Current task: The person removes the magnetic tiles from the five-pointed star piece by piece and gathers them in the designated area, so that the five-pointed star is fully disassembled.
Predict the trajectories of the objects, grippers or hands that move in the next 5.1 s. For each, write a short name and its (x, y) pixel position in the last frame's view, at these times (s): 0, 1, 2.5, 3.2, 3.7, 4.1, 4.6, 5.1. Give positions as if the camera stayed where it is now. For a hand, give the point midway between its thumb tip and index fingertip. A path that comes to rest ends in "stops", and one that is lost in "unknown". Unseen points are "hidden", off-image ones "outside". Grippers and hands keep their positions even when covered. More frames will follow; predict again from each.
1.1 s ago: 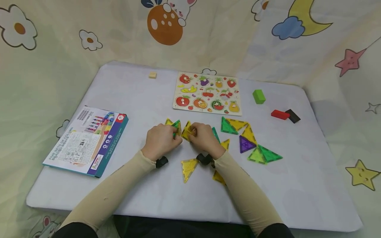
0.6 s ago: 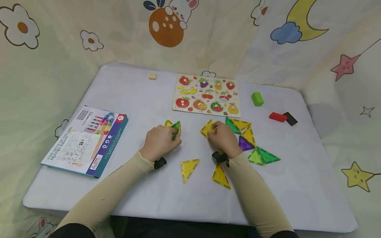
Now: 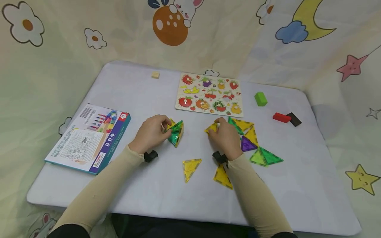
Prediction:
yellow triangular magnetic tile: (211, 128) (219, 126) stops
yellow triangular magnetic tile: (180, 134) (188, 130) hidden (210, 130) hidden hidden hidden hidden
green triangular magnetic tile: (177, 128) (178, 127) (172, 130) (180, 131) (188, 132) (188, 129) (194, 127) (196, 128)
teal triangular magnetic tile: (174, 138) (176, 139) (174, 141) (179, 144) (180, 142) (176, 141) (174, 140) (178, 138)
yellow triangular magnetic tile: (170, 124) (169, 128) (163, 132) (169, 139) (170, 139) (167, 137) stops
left hand: (171, 130) (176, 131) (170, 136) (177, 142) (177, 143) (174, 141) (172, 141) (174, 138)
right hand: (213, 127) (192, 136) (204, 132) (177, 134) (190, 124) (192, 123) (201, 124) (201, 121)

